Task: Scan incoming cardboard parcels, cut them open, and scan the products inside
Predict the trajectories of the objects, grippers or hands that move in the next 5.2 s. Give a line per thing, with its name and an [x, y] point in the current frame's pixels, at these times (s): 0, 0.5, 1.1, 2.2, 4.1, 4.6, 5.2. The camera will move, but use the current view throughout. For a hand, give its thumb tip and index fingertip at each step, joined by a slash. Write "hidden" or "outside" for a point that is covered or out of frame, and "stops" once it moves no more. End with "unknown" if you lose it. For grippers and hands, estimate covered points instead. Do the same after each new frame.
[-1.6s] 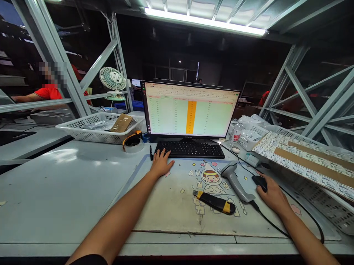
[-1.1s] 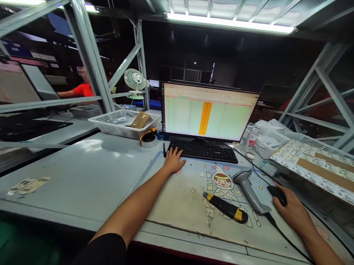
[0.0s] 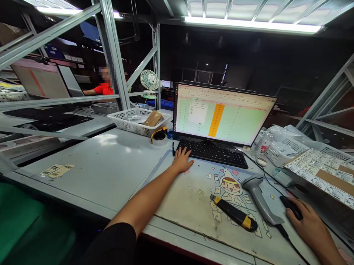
black wired computer mouse: [291, 206] [291, 206] [293, 206] [292, 206] [296, 201] [299, 202] [293, 206]
right hand: [288, 206]/[287, 199] [288, 206]/[287, 200] [289, 206]/[288, 198] [290, 208]/[287, 199] [291, 202]/[293, 192] [293, 204]/[296, 192] [288, 204]/[291, 199]

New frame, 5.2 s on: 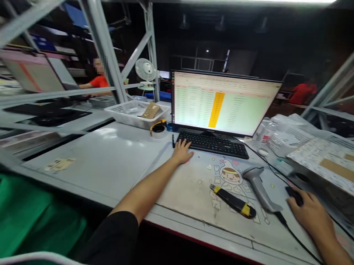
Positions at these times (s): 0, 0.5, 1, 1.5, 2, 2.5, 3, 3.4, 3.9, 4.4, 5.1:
right hand: [290, 193]/[293, 188] [292, 195]/[295, 191] [292, 195]/[295, 192] [293, 195]/[295, 192] [293, 196]/[295, 193] [292, 197]/[296, 194] [292, 197]/[296, 194] [292, 197]/[296, 194] [293, 197]/[297, 195] [293, 196]/[297, 193] [290, 198]/[293, 190]

